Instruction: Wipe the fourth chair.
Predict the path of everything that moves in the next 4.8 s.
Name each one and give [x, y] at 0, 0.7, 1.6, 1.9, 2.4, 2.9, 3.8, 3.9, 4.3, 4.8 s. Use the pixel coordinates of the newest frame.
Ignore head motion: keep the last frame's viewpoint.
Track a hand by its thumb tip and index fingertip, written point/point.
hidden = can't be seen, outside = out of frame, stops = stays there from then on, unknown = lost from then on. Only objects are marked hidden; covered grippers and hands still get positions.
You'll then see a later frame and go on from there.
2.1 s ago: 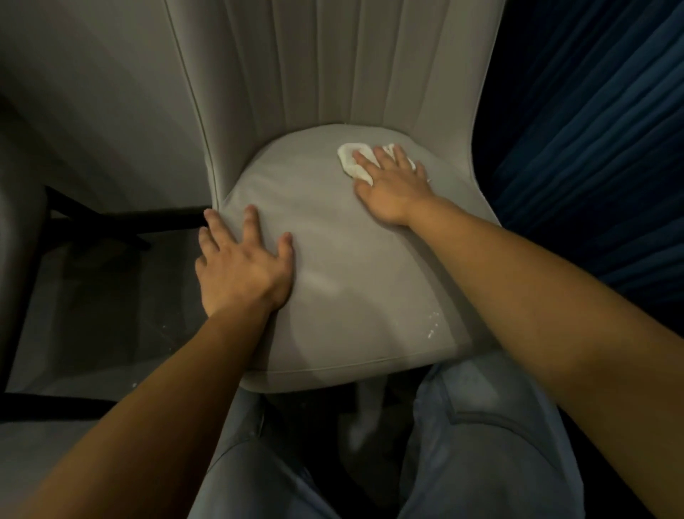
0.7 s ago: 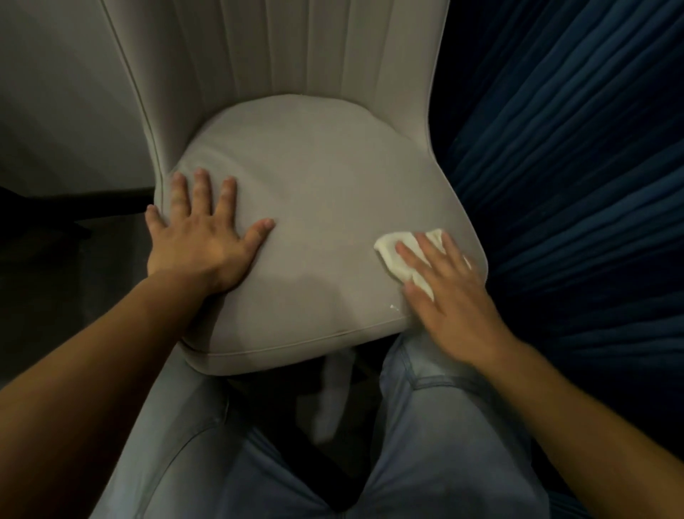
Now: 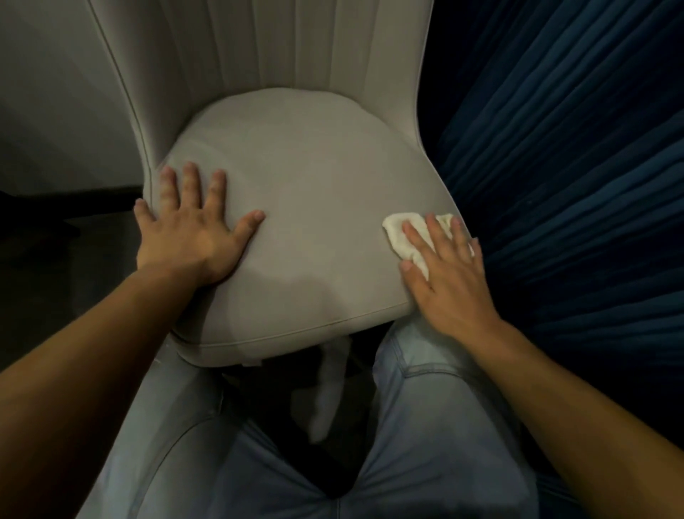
white rag: [421, 238] [357, 115] [248, 242] [202, 193] [180, 160] [170, 258] [165, 216] [168, 234] [166, 162] [182, 257]
left hand: [256, 208]/[218, 169] [255, 208]/[217, 169] [153, 217]/[166, 254] outside outside outside outside outside outside outside
right hand: [407, 262]/[412, 225] [323, 120]/[340, 107] [217, 283]/[216, 233] [162, 225]/[165, 185] [132, 170]/[134, 127] [127, 310]/[127, 269] [139, 252]/[135, 210] [141, 273]/[138, 227] [136, 182]/[134, 147] [149, 290]/[146, 252]

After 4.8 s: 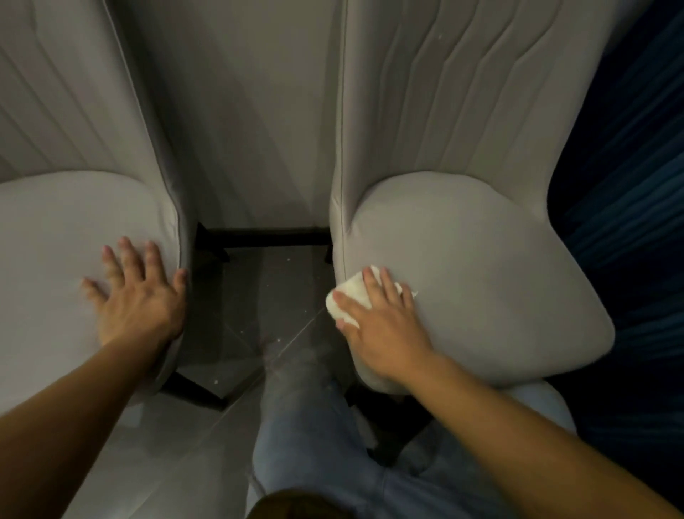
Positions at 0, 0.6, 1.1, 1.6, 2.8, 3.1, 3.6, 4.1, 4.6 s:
white rag: [363, 296] [361, 271] [360, 291] [370, 325] outside outside [365, 9] outside outside
left hand: [181, 267]/[147, 244] [354, 126]/[299, 90] [374, 102]/[328, 99] [370, 106]/[335, 106] [356, 182]/[328, 174] [355, 183]/[326, 176] [369, 108]/[328, 104] [364, 105]/[328, 109] [359, 107]/[328, 108]
right hand: [342, 318]/[336, 289] [337, 291]/[331, 265] [339, 322]/[331, 307] [354, 350]/[343, 336] outside outside [371, 37]/[341, 3] outside outside

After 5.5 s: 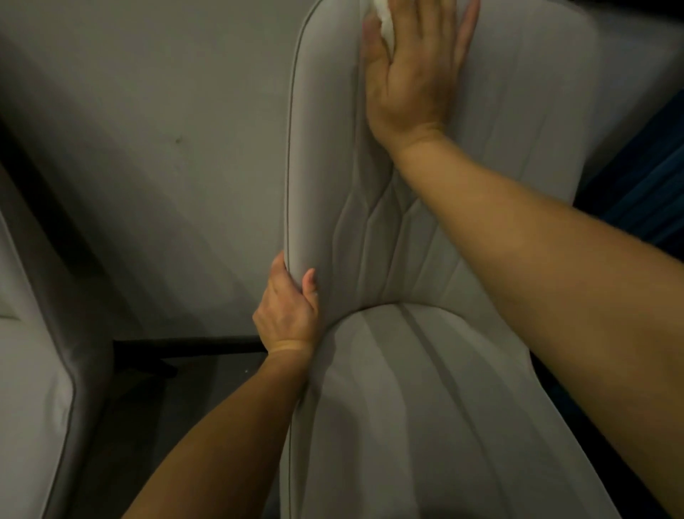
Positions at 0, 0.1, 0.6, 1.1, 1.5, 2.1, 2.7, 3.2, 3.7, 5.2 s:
white rag: [393, 24] [363, 50] [342, 166] [417, 61] [438, 65] [447, 41] [378, 168] [356, 251] [421, 168] [466, 236]
right hand: [373, 22]/outside [339, 70]/[355, 22] [336, 176]/[325, 141] outside/[446, 29] [471, 2]/outside [430, 63]/[456, 8] [352, 192]/[375, 157] [335, 271]/[355, 241] [414, 182]/[426, 145] [474, 270]/[457, 234]

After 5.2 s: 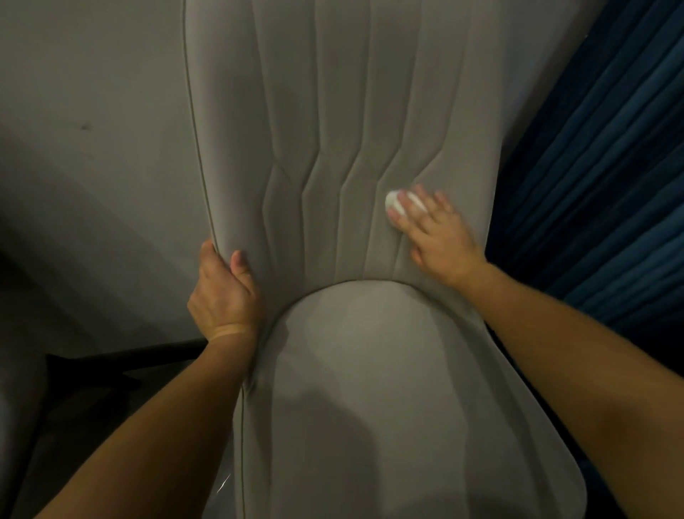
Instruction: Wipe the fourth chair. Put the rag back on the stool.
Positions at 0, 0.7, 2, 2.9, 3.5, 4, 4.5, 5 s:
white rag: [407, 204] [410, 255] [368, 340] hidden hidden hidden hidden hidden
left hand: [233, 251]/[211, 243] [229, 250]/[209, 251] [138, 361]/[157, 358] unknown
right hand: [419, 238]/[397, 203] [421, 273]/[393, 260] [389, 351]/[351, 324] unknown

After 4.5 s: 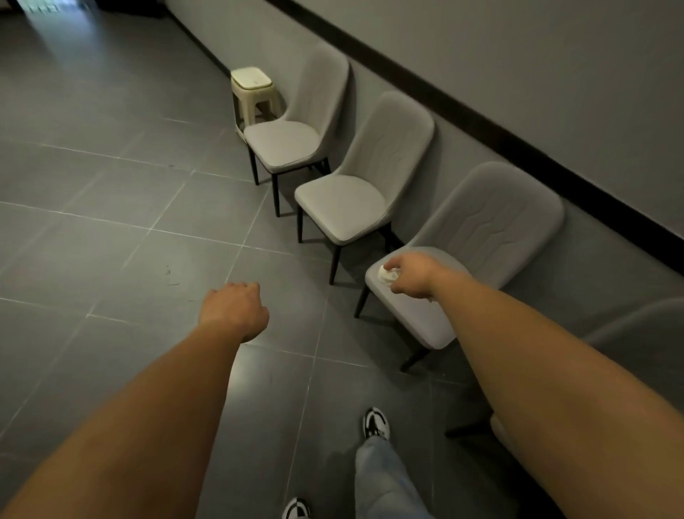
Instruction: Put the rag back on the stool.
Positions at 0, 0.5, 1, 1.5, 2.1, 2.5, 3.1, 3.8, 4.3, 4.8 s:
white rag: [389, 274] [378, 211] [312, 177] [264, 129] [236, 76] [217, 53] [206, 35] [211, 18] [210, 6] [231, 15]
left hand: [261, 303]/[252, 292] [292, 229]/[280, 221] [229, 190]/[218, 188] [196, 140]/[189, 141] [189, 68]/[181, 69] [168, 56]/[162, 58] [158, 25]/[156, 27] [171, 5]/[169, 7] outside outside
right hand: [394, 286]/[385, 265] [380, 215]/[374, 213] [315, 181]/[310, 176] [266, 132]/[263, 127] [238, 76]/[234, 75] [218, 54]/[216, 53] [203, 34]/[207, 35] [208, 17]/[213, 21] [206, 4]/[213, 9] [227, 13]/[234, 18]

